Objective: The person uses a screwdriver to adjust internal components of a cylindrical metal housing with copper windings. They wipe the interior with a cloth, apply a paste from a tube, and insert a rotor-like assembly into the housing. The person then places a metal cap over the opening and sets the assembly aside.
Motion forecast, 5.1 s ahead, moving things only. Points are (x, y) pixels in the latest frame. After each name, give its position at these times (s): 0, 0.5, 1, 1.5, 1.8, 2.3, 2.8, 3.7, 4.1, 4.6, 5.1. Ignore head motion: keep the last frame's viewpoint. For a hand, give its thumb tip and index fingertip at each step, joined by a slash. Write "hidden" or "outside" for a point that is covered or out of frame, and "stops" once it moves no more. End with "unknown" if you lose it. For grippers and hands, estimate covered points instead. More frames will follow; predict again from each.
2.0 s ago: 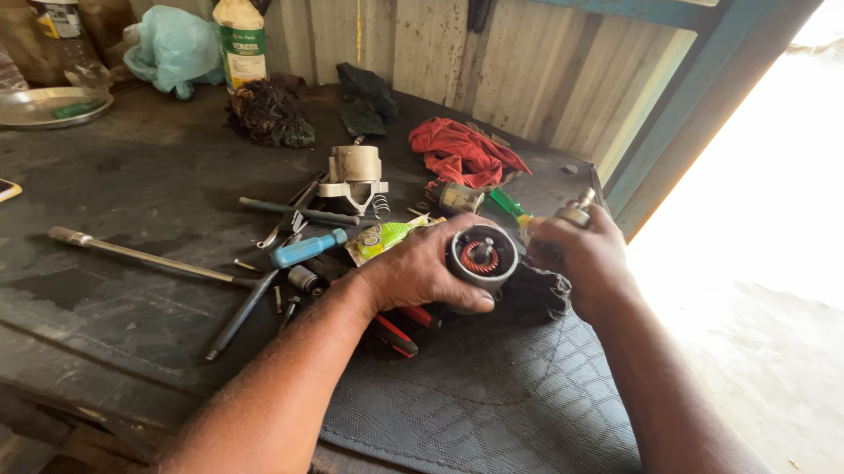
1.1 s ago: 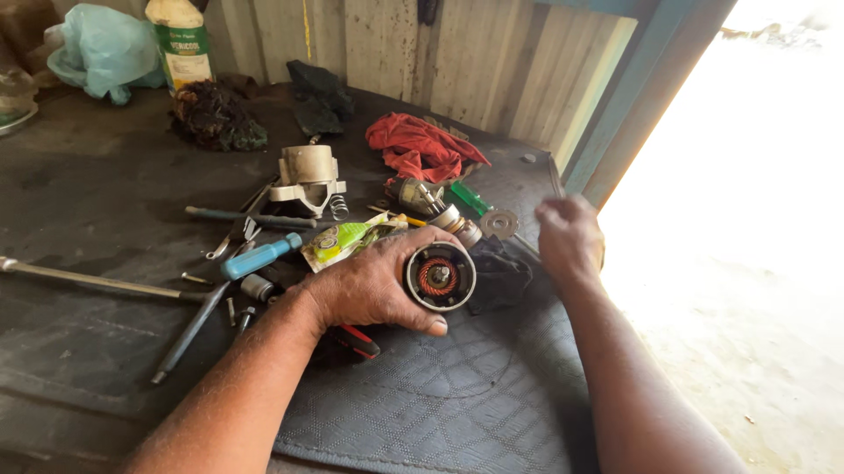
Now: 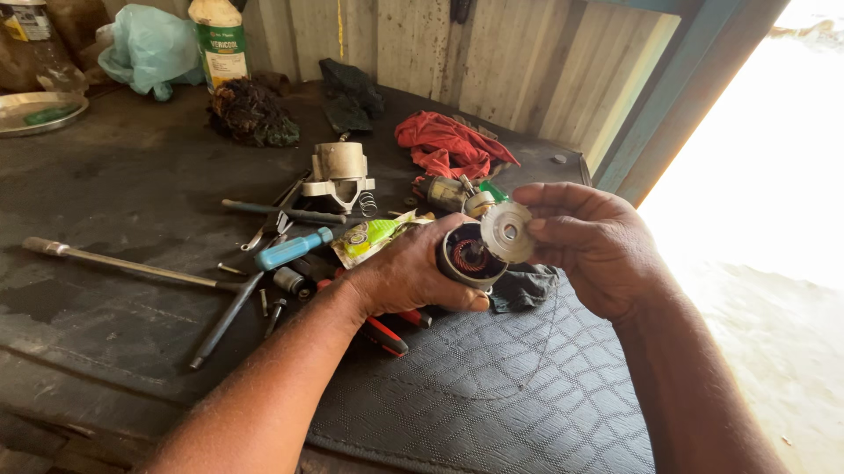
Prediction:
round metal cap plate: (509, 232) (499, 214) (499, 221) (495, 203) (478, 228) (477, 235) (478, 239) (475, 254) (480, 262) (475, 250) (461, 237)
left hand: (481, 310)/(488, 249) (479, 309)/(488, 249) (480, 310)/(489, 245) (481, 305)/(494, 240) (482, 302)/(487, 239) (482, 300)/(491, 240) (482, 304)/(494, 238) (481, 309)/(487, 241) (485, 318)/(497, 246) (481, 307)/(491, 242) (485, 291)/(482, 234)
right hand: (537, 220)/(524, 198) (516, 227)/(527, 221) (534, 225)/(521, 212) (519, 210)/(530, 201) (505, 234)/(502, 221) (508, 258)/(498, 236) (509, 264)/(504, 245) (486, 269)/(478, 231) (480, 277)/(466, 243) (498, 256)/(495, 228) (465, 239)/(479, 229)

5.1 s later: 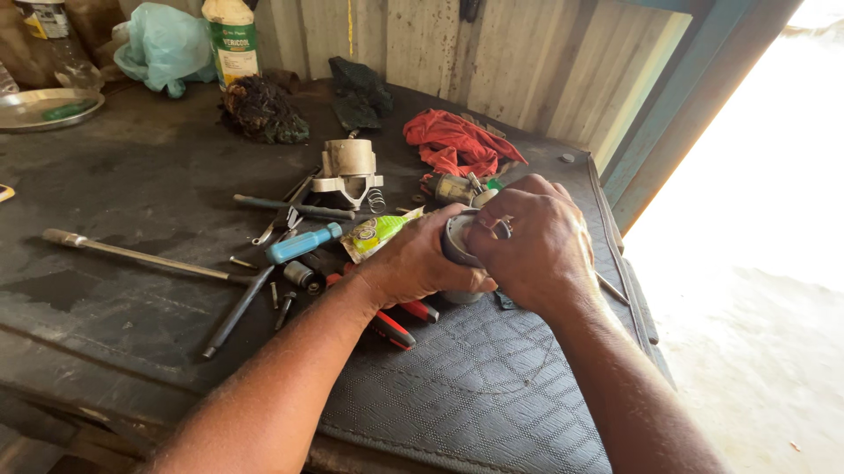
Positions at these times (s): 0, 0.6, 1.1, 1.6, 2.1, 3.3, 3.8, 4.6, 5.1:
cylindrical metal motor housing with copper windings: (464, 255) (469, 249) (471, 252) (469, 251) (452, 245) stops
round metal cap plate: (468, 234) (471, 225) (475, 234) (474, 230) (447, 207) stops
geared drive assembly with yellow lever: (484, 198) (484, 198) (484, 198) (484, 198) (484, 198) (501, 209) (531, 199) (535, 205) (555, 189)
cast metal nose housing: (347, 172) (347, 172) (347, 172) (347, 172) (347, 172) (347, 172) (347, 172) (353, 165) (331, 153)
dark blue-black cloth: (509, 298) (509, 298) (509, 298) (509, 298) (509, 298) (509, 298) (509, 298) (521, 266) (530, 256)
left hand: (491, 288)/(489, 232) (482, 284)/(494, 222) (484, 292)/(497, 225) (486, 283)/(494, 227) (470, 243)/(464, 194) (458, 205)/(438, 160) (426, 178)/(407, 142) (376, 167)/(330, 163) (350, 142)/(303, 129)
right hand: (472, 237)/(486, 227) (548, 223)/(554, 211) (530, 234)/(536, 199) (488, 240)/(521, 184) (484, 237)/(523, 188) (492, 228)/(528, 219) (499, 208)/(538, 183) (511, 217)/(549, 186) (555, 196)/(580, 179)

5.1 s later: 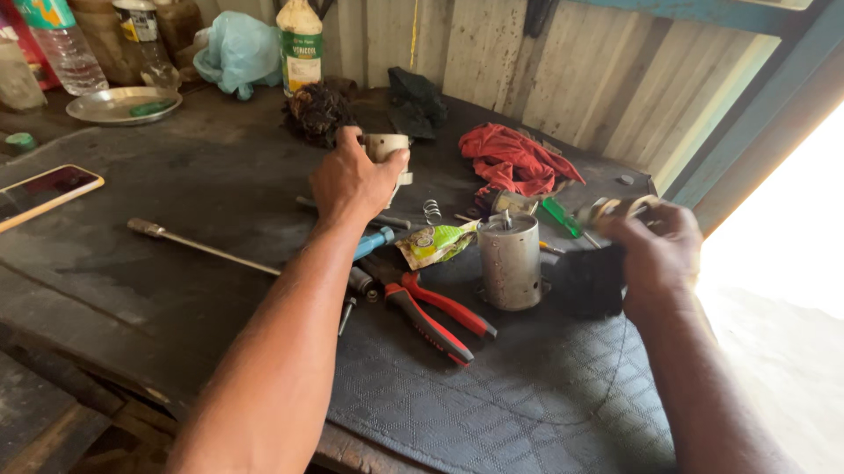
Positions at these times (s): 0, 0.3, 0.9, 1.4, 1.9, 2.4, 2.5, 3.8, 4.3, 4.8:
geared drive assembly with yellow lever: (620, 213) (662, 201) (602, 336) (561, 353) stops
cast metal nose housing: (385, 161) (388, 167) (402, 172) (407, 168) (416, 172) (393, 173) stops
dark blue-black cloth: (587, 280) (620, 262) (573, 281) (597, 305) (596, 312) (583, 316) (581, 315) (586, 296) stops
green-yellow paste packet: (437, 244) (437, 244) (437, 244) (437, 244) (437, 244) (460, 193) (455, 174) (488, 172) (504, 169) (505, 171)
left hand: (403, 151)/(358, 136) (413, 171)/(366, 133) (418, 190)/(378, 131) (418, 179)/(388, 128) (440, 174)/(423, 163) (448, 214)/(443, 196) (447, 196)/(442, 176) (482, 177)/(482, 158) (499, 176)/(498, 155) (503, 176)/(503, 158)
right hand: (610, 218)/(638, 202) (689, 211)/(689, 196) (602, 292)/(581, 270) (615, 248)/(618, 248) (575, 275)/(566, 263) (561, 280)/(554, 266) (558, 280)/(553, 265) (554, 224)/(554, 203) (530, 218)/(512, 191) (532, 221)/(514, 192)

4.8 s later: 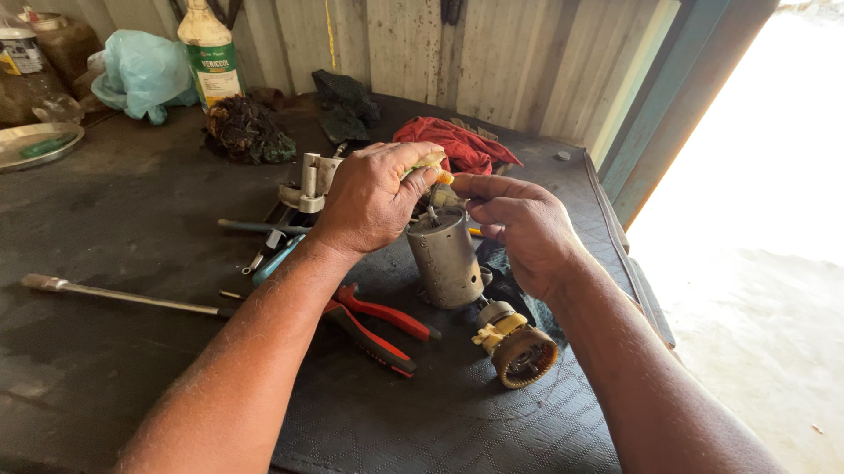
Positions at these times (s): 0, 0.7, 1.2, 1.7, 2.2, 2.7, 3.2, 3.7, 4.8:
geared drive assembly with yellow lever: (514, 344) (514, 344) (514, 344) (514, 344) (507, 339) (558, 324) (595, 304) (565, 314) (557, 318)
green-yellow paste packet: (427, 165) (427, 164) (400, 218) (378, 223) stops
left hand: (439, 169)/(437, 151) (439, 166)/(439, 149) (407, 182)/(403, 170) (384, 152)/(376, 132) (394, 144)/(385, 123) (382, 112)/(377, 81) (512, 317)/(545, 235) (560, 373)/(572, 301) (552, 376)/(552, 298)
right hand: (477, 210)/(456, 183) (480, 207)/(458, 179) (534, 192)/(524, 167) (505, 270)/(528, 223) (513, 372)/(573, 251) (527, 343)/(658, 234) (553, 319)/(727, 235) (529, 347)/(643, 241) (530, 404)/(563, 308)

